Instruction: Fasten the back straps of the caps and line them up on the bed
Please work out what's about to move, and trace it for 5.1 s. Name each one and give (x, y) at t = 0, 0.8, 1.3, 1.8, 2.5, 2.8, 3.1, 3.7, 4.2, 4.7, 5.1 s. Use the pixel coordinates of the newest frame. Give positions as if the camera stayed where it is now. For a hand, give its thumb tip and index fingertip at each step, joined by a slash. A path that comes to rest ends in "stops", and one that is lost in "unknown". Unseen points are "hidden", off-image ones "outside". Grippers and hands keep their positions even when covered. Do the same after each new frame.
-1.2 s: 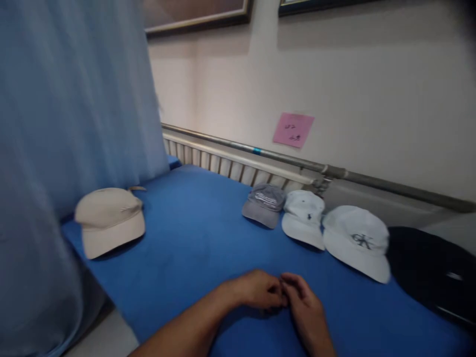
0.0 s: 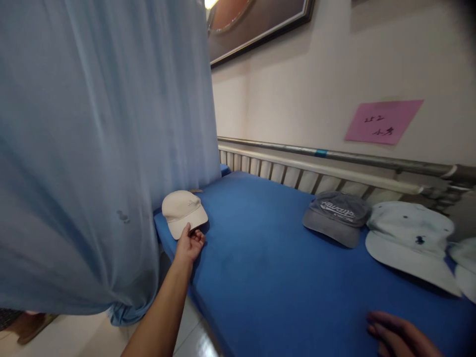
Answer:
beige cap: (184, 213) outside outside (436, 338) (423, 339) (411, 329) (416, 324) (426, 321) (417, 322) (441, 326) (424, 322)
left hand: (191, 221)/(195, 225) (396, 302)/(391, 291) (358, 272)/(340, 251) (355, 266)/(354, 253) (380, 309)/(377, 300) (377, 302)/(361, 302) (368, 286)/(346, 293) (381, 307)/(362, 311) (375, 308)/(360, 308) (374, 326)/(376, 314) (380, 316)/(377, 305)

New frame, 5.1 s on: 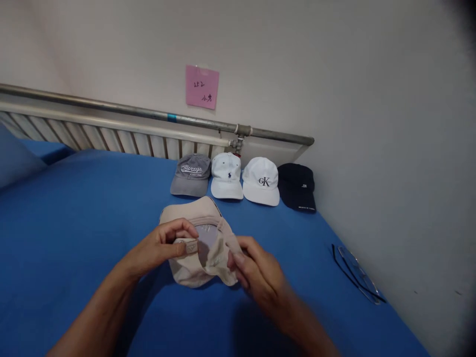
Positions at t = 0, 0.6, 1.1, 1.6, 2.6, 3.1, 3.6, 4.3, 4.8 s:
left hand: (194, 247)/(196, 238) (187, 250)/(190, 244) (192, 252)/(194, 249) (195, 251)/(197, 250) (200, 244)/(198, 241) (204, 258)/(203, 248) (208, 259)/(208, 248) (207, 266)/(207, 253) (210, 270)/(208, 256)
right hand: (236, 249)/(227, 258) (209, 249)/(210, 261) (208, 256)/(206, 267) (206, 261)/(204, 271) (204, 253)/(206, 266) (205, 251)/(208, 264) (210, 254)/(214, 249) (217, 259)/(214, 254) (214, 260)/(214, 258)

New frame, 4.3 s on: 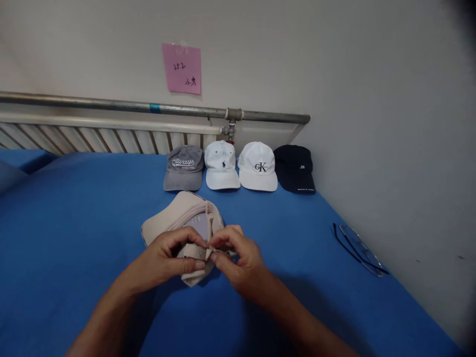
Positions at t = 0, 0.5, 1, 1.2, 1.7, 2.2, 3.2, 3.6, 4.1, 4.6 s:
beige cap: (187, 234) (186, 235) (188, 238) (188, 237) (191, 241) (208, 243) (205, 243) stops
left hand: (204, 264)/(204, 250) (207, 268)/(205, 253) (195, 266)/(194, 249) (188, 266)/(185, 245) (165, 238)/(165, 246) (182, 233)/(179, 243) (196, 255)/(196, 261) (194, 252)/(193, 260) (195, 246)/(194, 248) (201, 259)/(196, 264)
right hand: (215, 255)/(210, 251) (212, 257)/(211, 255) (234, 231)/(216, 228) (228, 236)/(215, 236) (240, 245)/(231, 250) (249, 228)/(242, 222) (208, 260)/(202, 253) (214, 255)/(206, 250) (214, 254)/(204, 249) (236, 244)/(223, 234)

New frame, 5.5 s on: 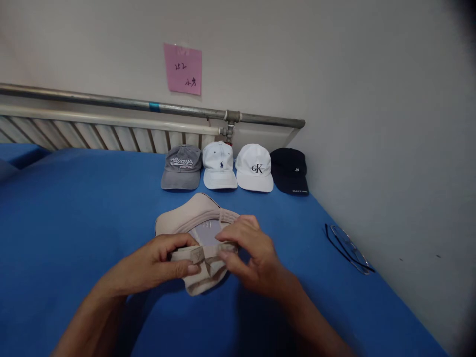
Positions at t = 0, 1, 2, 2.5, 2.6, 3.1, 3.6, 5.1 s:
left hand: (199, 269)/(199, 265) (204, 262)/(200, 268) (200, 284)/(193, 278) (201, 277)/(196, 277) (203, 276)/(196, 278) (203, 287)/(195, 282) (201, 271)/(196, 271) (203, 258)/(193, 253)
right hand: (222, 250)/(216, 244) (208, 261)/(202, 253) (207, 276)/(204, 271) (198, 282)/(208, 276) (197, 282)/(211, 277) (200, 277)/(216, 279) (203, 273)/(202, 256) (210, 257)/(206, 249)

